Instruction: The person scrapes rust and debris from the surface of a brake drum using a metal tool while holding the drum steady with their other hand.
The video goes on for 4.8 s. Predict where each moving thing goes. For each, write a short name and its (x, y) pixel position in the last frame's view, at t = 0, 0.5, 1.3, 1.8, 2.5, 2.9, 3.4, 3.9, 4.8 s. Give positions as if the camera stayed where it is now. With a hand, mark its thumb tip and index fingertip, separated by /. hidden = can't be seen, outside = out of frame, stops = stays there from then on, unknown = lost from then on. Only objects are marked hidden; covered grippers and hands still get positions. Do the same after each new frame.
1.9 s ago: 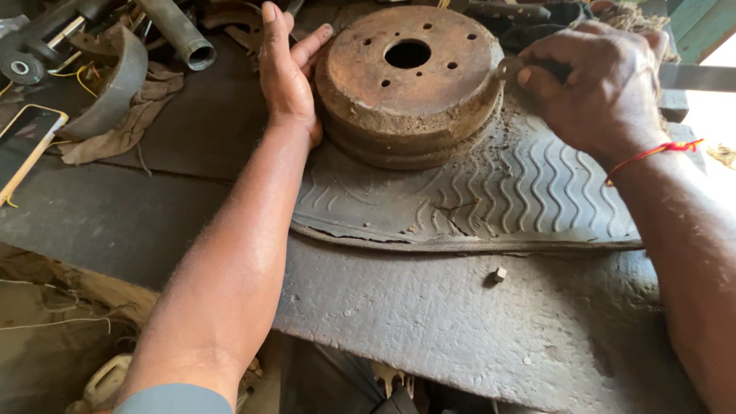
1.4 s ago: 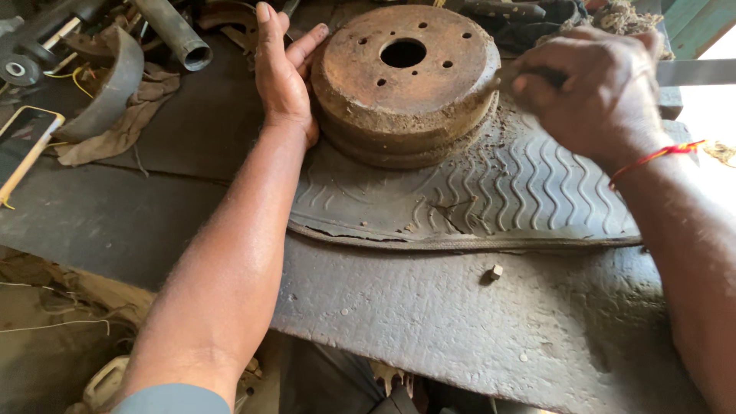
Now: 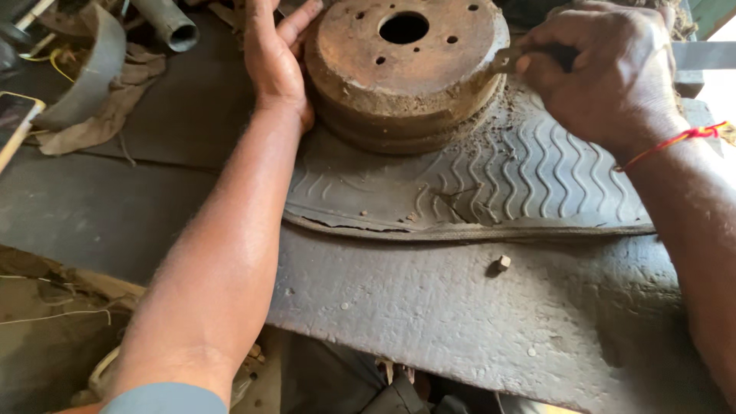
flat metal hacksaw blade: (683, 56) (686, 53) (669, 51) (670, 53) (689, 64) (678, 67) (641, 69) (708, 64) (719, 56)
left hand: outside outside outside (246, 5)/outside (221, 7)/outside (228, 8)/outside outside outside (234, 0)/outside
right hand: (518, 70)/(523, 58) (522, 62)/(522, 50) (504, 71)/(510, 71) (497, 70)/(502, 61) (502, 76)/(507, 72) (495, 82)/(501, 82) (471, 65)/(472, 57) (522, 65)/(526, 54) (532, 76)/(532, 77)

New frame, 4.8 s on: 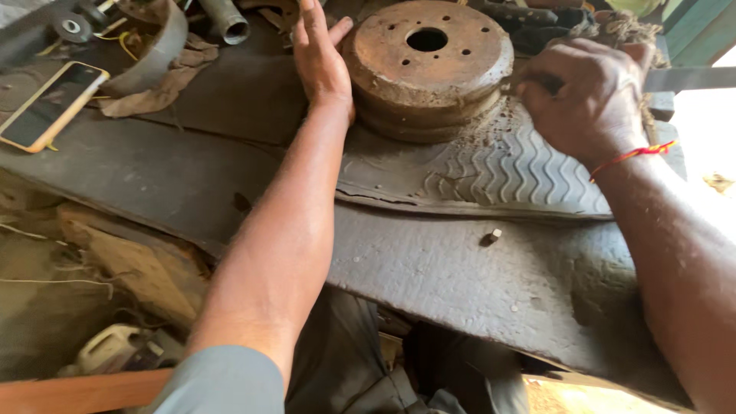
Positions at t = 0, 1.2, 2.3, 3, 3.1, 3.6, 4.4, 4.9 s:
flat metal hacksaw blade: (655, 80) (632, 82) (628, 95) (648, 102) (626, 95) (655, 100) (653, 95) (641, 95)
right hand: (524, 86)/(524, 87) (512, 91)/(511, 84) (488, 75)/(491, 70) (521, 67)/(524, 56) (504, 75)/(506, 67) (524, 68)/(524, 62) (525, 81)/(522, 79) (515, 84)/(513, 77)

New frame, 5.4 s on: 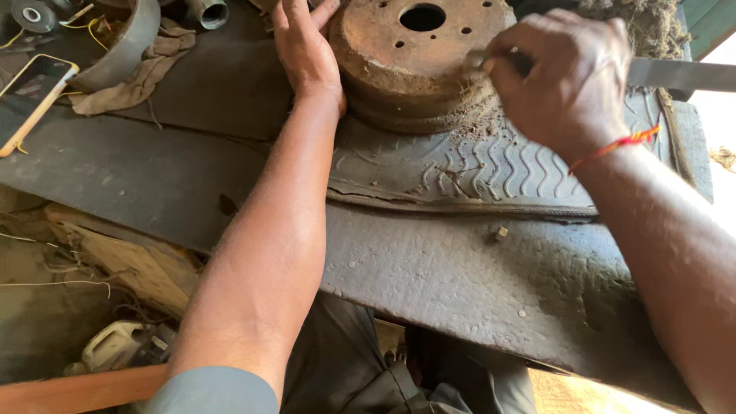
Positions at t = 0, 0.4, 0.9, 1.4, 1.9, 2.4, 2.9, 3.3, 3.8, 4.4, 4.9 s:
flat metal hacksaw blade: (642, 72) (666, 82) (683, 64) (671, 62) (648, 69) (661, 64) (644, 66) (653, 72) (682, 81) (656, 75) (672, 75)
right hand: (507, 58)/(502, 59) (506, 53)/(516, 43) (509, 85)/(523, 61) (496, 84)/(507, 67) (482, 90)/(487, 74) (488, 75)/(494, 64) (486, 79)/(492, 74) (498, 78)/(502, 70) (516, 74)/(525, 59) (482, 91)/(493, 80) (498, 79)/(509, 67)

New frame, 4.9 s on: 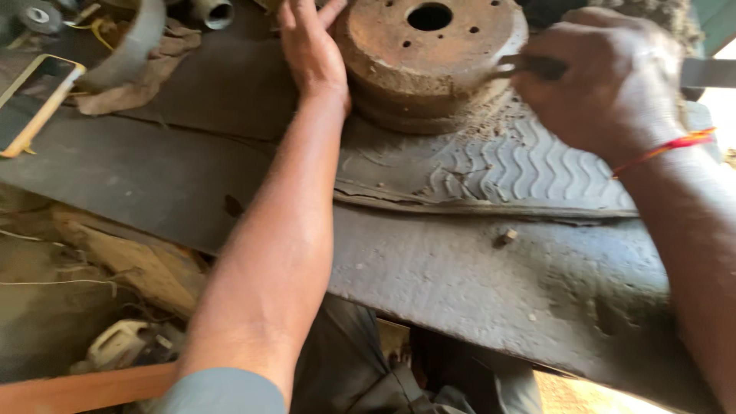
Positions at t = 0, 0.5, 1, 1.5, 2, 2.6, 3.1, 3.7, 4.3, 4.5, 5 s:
flat metal hacksaw blade: (692, 72) (671, 75) (672, 79) (675, 104) (679, 114) (663, 112) (673, 99) (680, 99) (661, 112) (673, 103) outside
right hand: (510, 76)/(522, 64) (509, 67)/(518, 57) (522, 47)/(528, 38) (541, 39)/(532, 22) (536, 36)/(524, 24) (523, 50)/(513, 38) (527, 34)/(507, 27) (532, 32)/(509, 27) (515, 48)/(500, 41) (528, 47)/(519, 33) (607, 28)/outside

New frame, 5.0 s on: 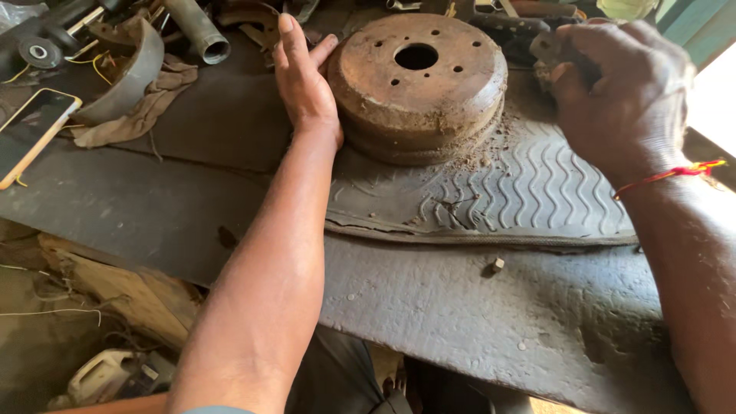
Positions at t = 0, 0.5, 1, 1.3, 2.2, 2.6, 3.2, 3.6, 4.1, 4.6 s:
flat metal hacksaw blade: (698, 146) (645, 154) (650, 104) (660, 97) (655, 85) (660, 88) (674, 101) (653, 92) (637, 98) (636, 96)
right hand: (575, 75)/(571, 43) (515, 109)/(512, 89) (500, 102)/(497, 92) (511, 100)/(500, 88) (511, 100)/(500, 93) (505, 98)/(491, 94) (512, 112)/(509, 83) (487, 115)/(483, 107) (471, 126)/(459, 117) (474, 122)/(460, 110)

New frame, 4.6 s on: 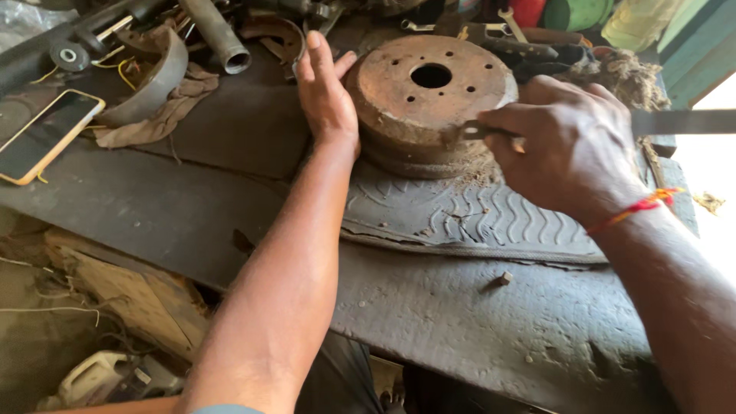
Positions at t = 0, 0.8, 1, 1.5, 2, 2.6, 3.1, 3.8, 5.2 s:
flat metal hacksaw blade: (646, 122) (643, 114) (651, 124) (640, 125) (628, 123) (642, 122) (626, 136) (633, 120) (623, 122)
left hand: (312, 44)/(314, 38) (325, 46)/(325, 37) (341, 49)/(330, 51) (314, 46)/(311, 43) (310, 48)/(309, 45) (314, 52)/(312, 42) stops
right hand: (492, 136)/(479, 124) (481, 124)/(482, 103) (486, 121)/(490, 98) (468, 148)/(472, 136) (458, 149)/(468, 139) (482, 130)/(494, 132) (472, 124)/(479, 122) (476, 136)/(479, 122) (472, 132)/(477, 128)

